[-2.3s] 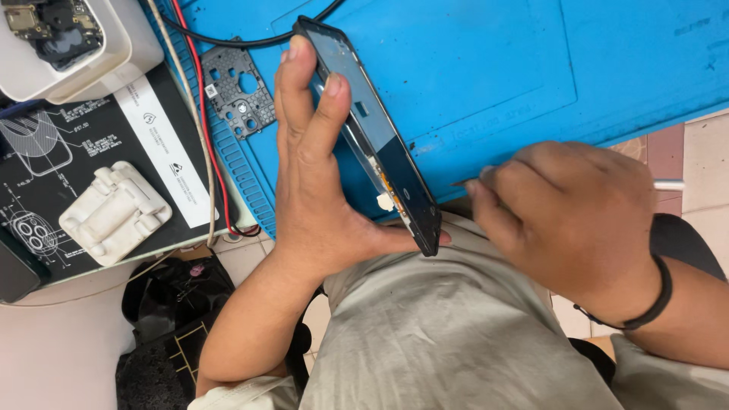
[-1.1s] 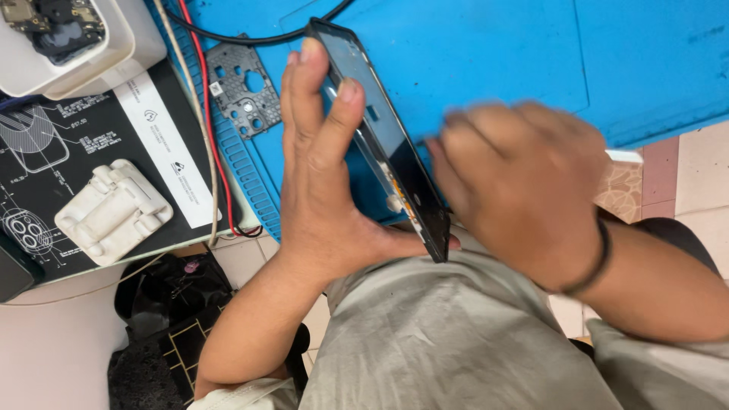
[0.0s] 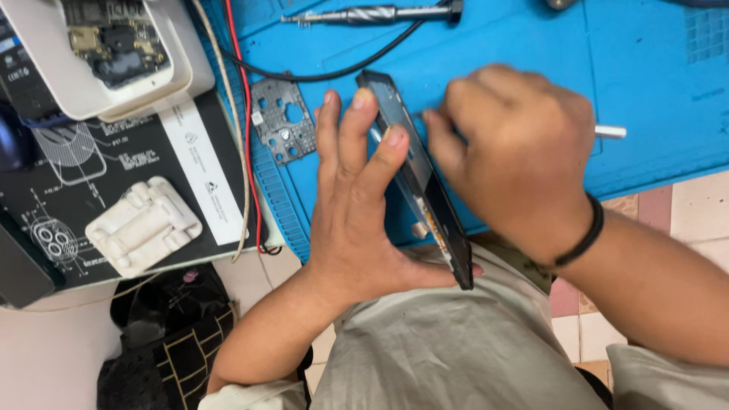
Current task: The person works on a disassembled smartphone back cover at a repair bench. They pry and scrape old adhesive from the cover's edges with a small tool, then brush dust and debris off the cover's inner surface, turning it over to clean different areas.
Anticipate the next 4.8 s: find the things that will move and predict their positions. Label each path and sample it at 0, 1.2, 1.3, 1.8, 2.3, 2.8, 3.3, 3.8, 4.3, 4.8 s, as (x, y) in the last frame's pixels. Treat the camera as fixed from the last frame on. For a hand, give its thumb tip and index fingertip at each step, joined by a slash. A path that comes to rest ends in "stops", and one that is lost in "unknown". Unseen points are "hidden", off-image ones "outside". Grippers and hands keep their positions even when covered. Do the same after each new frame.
black and silver smartphone cover frame: (419, 180) (411, 178) (412, 177) (406, 183) (355, 249) (317, 212) (324, 240) (365, 278) (357, 266) (354, 264)
silver precision craft knife: (518, 123) (587, 228) (575, 222) (503, 257) (513, 313) (505, 161) (499, 161) (506, 182) (511, 187) (518, 208)
left hand: (473, 262)/(401, 126) (455, 254)/(383, 146) (460, 255)/(383, 144) (462, 298)/(340, 113) (435, 286)/(349, 162) (401, 289)/(320, 147) (415, 302)/(340, 171) (448, 296)/(377, 188) (449, 281)/(359, 180) (451, 275)/(362, 178)
right hand: (424, 113)/(453, 116) (497, 245)/(531, 251) (493, 254)/(529, 246) (465, 255)/(462, 226) (452, 288)/(462, 239) (429, 181)/(452, 180) (422, 182)/(447, 182) (425, 192)/(456, 198) (427, 202)/(455, 206) (427, 213)/(454, 220)

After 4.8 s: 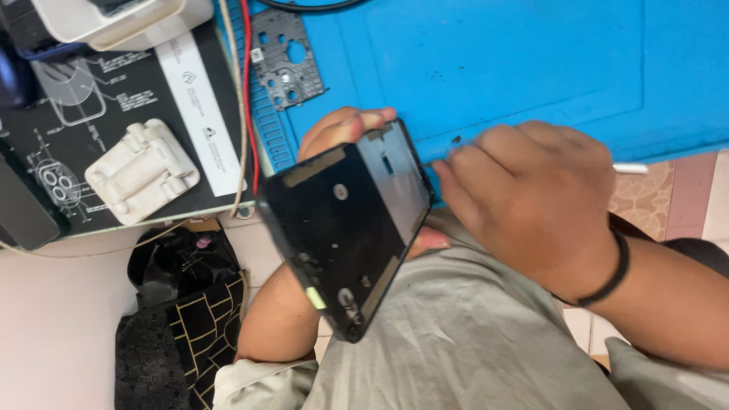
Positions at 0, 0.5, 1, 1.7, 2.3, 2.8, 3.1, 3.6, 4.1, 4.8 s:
black and silver smartphone cover frame: (351, 219) (347, 224) (351, 220) (356, 222) (362, 223) (355, 224) (353, 225) (364, 242) (361, 239) (343, 225)
silver precision craft knife: (535, 166) (542, 186) (526, 119) (518, 117) (545, 181) (541, 167) (544, 161) (549, 162) (556, 165) (555, 157)
left hand: (455, 240)/(361, 120) (444, 245)/(358, 124) (456, 242)/(357, 117) (458, 245)/(361, 115) (459, 241)/(370, 122) (455, 243)/(371, 122) (453, 243)/(370, 126) (451, 255)/(365, 153) (452, 254)/(365, 149) (446, 256)/(353, 113)
right hand: (434, 171)/(462, 178) (453, 199)/(484, 200) (434, 130)/(468, 131) (428, 133)/(454, 140) (429, 166)/(458, 170) (454, 180)/(485, 191) (440, 164)/(475, 174) (465, 200)/(493, 191) (464, 196)/(487, 183) (466, 175)/(485, 165)

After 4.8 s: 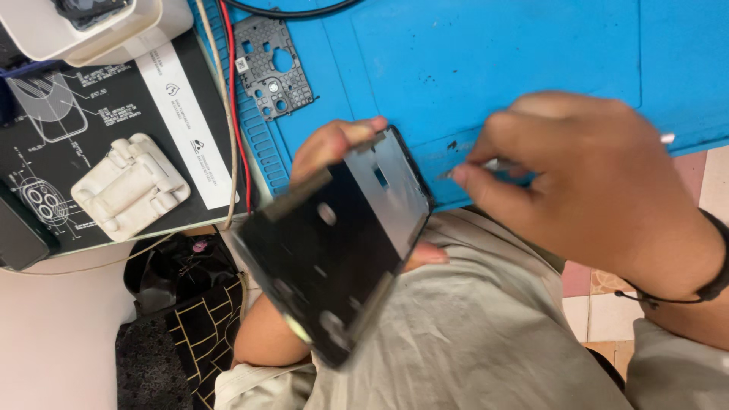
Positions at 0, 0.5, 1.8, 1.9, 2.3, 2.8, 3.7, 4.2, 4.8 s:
black and silver smartphone cover frame: (339, 237) (390, 209) (401, 201) (405, 204) (408, 204) (405, 201) (404, 191) (407, 198) (409, 200)
silver precision craft knife: (552, 158) (560, 118) (529, 90) (532, 99) (533, 149) (525, 153) (552, 270) (529, 66) (527, 66)
left hand: (445, 262)/(345, 122) (406, 269)/(340, 135) (403, 246)/(363, 148) (411, 249)/(371, 155) (412, 248)/(372, 157) (411, 245)/(374, 155) (412, 236)/(366, 139) (407, 237)/(368, 146) (411, 243)/(376, 149)
right hand: (463, 179)/(482, 168) (471, 121)/(494, 121) (436, 98)/(469, 109) (436, 108)/(469, 120) (426, 133)/(468, 146) (429, 148)/(467, 165) (472, 258)/(505, 270) (440, 88)/(467, 92) (465, 90)/(475, 89)

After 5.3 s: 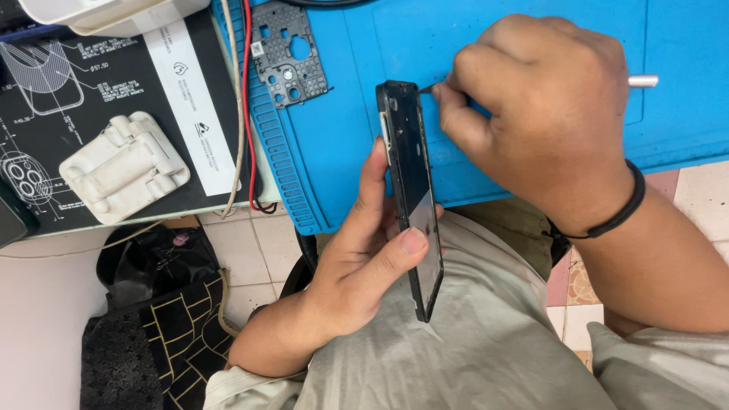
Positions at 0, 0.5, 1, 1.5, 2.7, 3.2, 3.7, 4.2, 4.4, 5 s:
black and silver smartphone cover frame: (412, 198) (411, 198) (411, 197) (412, 198) (411, 198) (412, 198) (413, 196) (410, 191) (409, 189) (407, 182)
silver precision craft knife: (538, 85) (531, 92) (530, 113) (538, 121) (522, 114) (533, 131) (533, 155) (534, 211) (528, 205) (530, 242)
left hand: (416, 240)/(382, 146) (415, 241)/(382, 148) (416, 242)/(381, 149) (416, 241)/(381, 147) (416, 242)/(381, 146) (418, 241)/(382, 151) (420, 236)/(380, 143) (415, 231)/(376, 139) (414, 230)/(375, 136) (410, 226)/(364, 137)
right hand: (457, 97)/(479, 99) (456, 100)/(477, 103) (447, 106)/(480, 118) (442, 124)/(477, 126) (449, 103)/(476, 115) (446, 128)/(481, 139) (443, 146)/(480, 161) (445, 184)/(468, 195) (452, 194)/(476, 211) (455, 225)/(482, 246)

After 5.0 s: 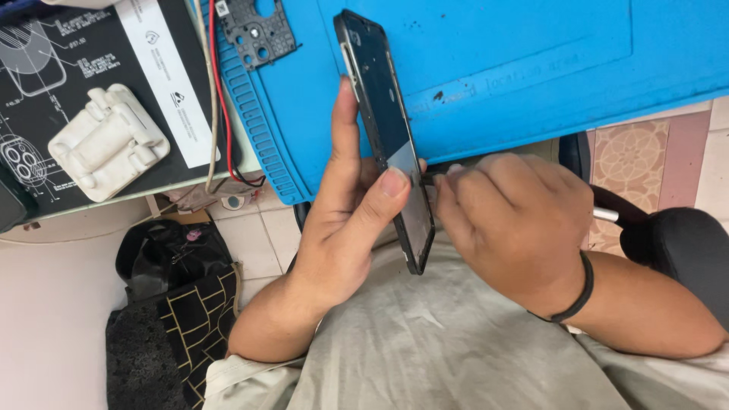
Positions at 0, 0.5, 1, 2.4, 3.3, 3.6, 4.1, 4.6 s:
black and silver smartphone cover frame: (388, 141) (390, 139) (391, 141) (390, 141) (376, 201) (382, 202) (393, 211) (268, 150)
silver precision craft knife: (521, 196) (533, 226) (536, 231) (535, 171) (550, 69) (540, 65) (560, 91) outside
left hand: (392, 185)/(343, 98) (393, 175)/(342, 87) (402, 179)/(345, 90) (407, 196)/(360, 105) (312, 199)/(338, 128) (323, 194)/(345, 125) (346, 218)/(355, 146) (272, 232)/(260, 115)
right hand: (443, 185)/(470, 204) (452, 207)/(480, 222) (457, 230)/(481, 237) (448, 192)/(475, 194) (460, 101)/(484, 90) (454, 101)/(480, 93) (458, 125)/(492, 119) outside

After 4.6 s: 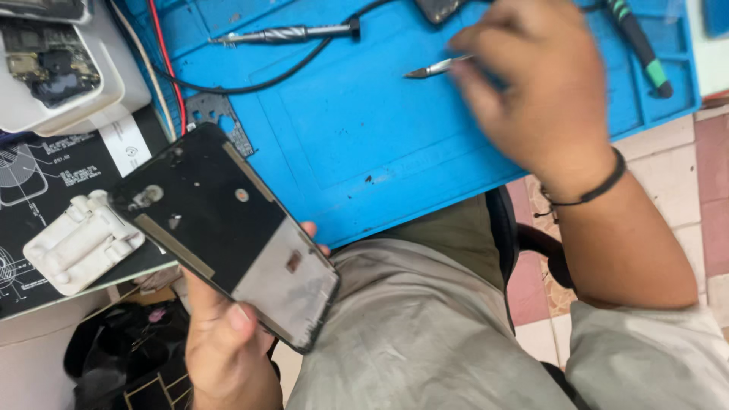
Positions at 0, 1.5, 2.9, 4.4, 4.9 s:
black and silver smartphone cover frame: (233, 233) (216, 193) (255, 201) (215, 196) (131, 195)
small black cleaning brush: hidden hidden (463, 163) (373, 202) (400, 238)
left hand: (240, 303)/(226, 204) (201, 246)/(255, 182) (229, 241)/(231, 164) (225, 257)/(220, 165) (125, 243)/(105, 145)
right hand: (482, 73)/(479, 64) (449, 277)/(420, 268) (464, 186)/(459, 161) (393, 210)/(358, 213) (420, 240)/(394, 232)

